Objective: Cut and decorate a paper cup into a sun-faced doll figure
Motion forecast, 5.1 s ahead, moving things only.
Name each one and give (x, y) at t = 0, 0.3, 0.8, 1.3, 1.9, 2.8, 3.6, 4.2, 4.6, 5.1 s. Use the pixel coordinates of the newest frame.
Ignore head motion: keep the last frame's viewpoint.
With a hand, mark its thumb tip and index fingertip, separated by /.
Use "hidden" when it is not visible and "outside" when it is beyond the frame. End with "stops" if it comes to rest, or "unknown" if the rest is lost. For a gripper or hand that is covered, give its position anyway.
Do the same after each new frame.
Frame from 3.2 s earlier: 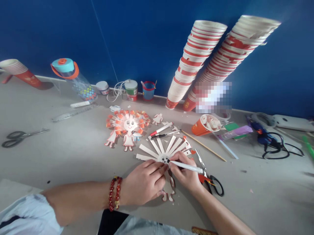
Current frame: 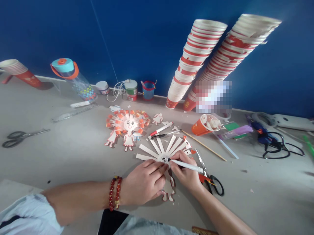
white marker with black tip: (187, 166) (187, 166) (186, 166) (186, 166) (186, 166) (193, 164) (193, 165) (202, 167) (204, 170) (202, 185)
left hand: (165, 193)/(167, 176) (165, 193)/(167, 176) (165, 193)/(166, 177) (166, 193)/(166, 176) (166, 193)/(166, 176) (165, 193)/(165, 176) (165, 193)/(166, 176) (166, 194)/(166, 178) (161, 180)/(162, 176) (162, 171)/(161, 169)
right hand: (173, 162)/(173, 164) (173, 162)/(173, 164) (172, 162)/(172, 164) (172, 161)/(172, 164) (172, 162)/(172, 164) (177, 160)/(178, 164) (177, 160)/(178, 164) (184, 159)/(183, 159) (185, 161)/(185, 161) (183, 181)/(179, 180)

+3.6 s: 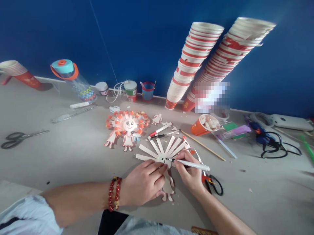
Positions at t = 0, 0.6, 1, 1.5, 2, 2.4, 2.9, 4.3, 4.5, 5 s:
white marker with black tip: (192, 164) (200, 166) (202, 169) (199, 182) (204, 223) (204, 211) (223, 220) (209, 167) (208, 167) (204, 167)
left hand: (164, 193)/(165, 176) (165, 194)/(165, 178) (160, 180)/(162, 176) (161, 171)/(160, 170) outside/(167, 210) outside/(172, 205) (199, 218)/(183, 208) (157, 133)/(154, 131) stops
right hand: (176, 160)/(177, 164) (183, 158)/(183, 159) (184, 161)/(184, 161) (183, 180)/(179, 180) (185, 232)/(176, 233) (209, 221)/(197, 221) (211, 207)/(203, 220) (195, 158)/(187, 157) (194, 158)/(188, 155) (189, 159)/(185, 156)

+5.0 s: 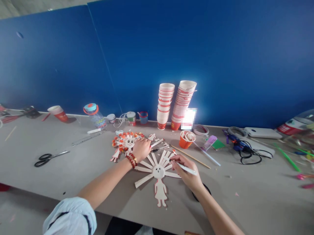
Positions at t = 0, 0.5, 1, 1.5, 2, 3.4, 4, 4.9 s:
white marker with black tip: (185, 168) (184, 169) (188, 160) (186, 166) (184, 162) stops
thin black gel pen: (158, 149) (158, 149) (158, 149) (157, 143) (179, 177) (169, 161) stops
left hand: (151, 146)/(149, 146) (151, 146)/(150, 146) (152, 147)/(150, 147) (151, 148)/(150, 149) (160, 180)/(159, 180) (154, 195)/(154, 185) stops
right hand: (172, 162)/(171, 161) (172, 163)/(170, 162) (182, 157)/(179, 157) (191, 160)/(183, 157) (163, 171)/(163, 180) (161, 164)/(161, 167) stops

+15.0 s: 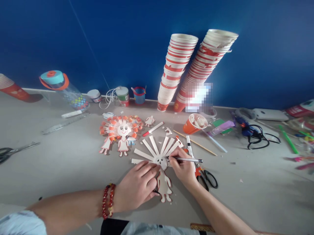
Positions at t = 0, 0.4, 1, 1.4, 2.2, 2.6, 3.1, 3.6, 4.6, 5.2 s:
thin black gel pen: (185, 159) (184, 160) (184, 160) (188, 160) (195, 163) (201, 165) (188, 201) (189, 231) (159, 127) (164, 133)
white marker with red cap: (153, 129) (153, 129) (153, 129) (153, 129) (153, 129) (153, 129) (153, 129) (153, 129) (153, 129) (160, 124)
left hand: (159, 195)/(156, 182) (159, 195)/(156, 182) (159, 195)/(157, 182) (159, 195)/(155, 181) (159, 194)/(156, 184) (158, 191)/(156, 185) (160, 194)/(159, 187) outside/(149, 206) (160, 131)/(155, 127) (152, 129)/(152, 130)
right hand: (172, 157)/(172, 161) (172, 157)/(172, 161) (172, 158)/(172, 162) (173, 157)/(174, 161) (177, 158)/(177, 162) (181, 163)/(181, 166) (166, 195)/(165, 197) (170, 222)/(157, 224) (196, 161)/(198, 170) (183, 164)/(183, 170)

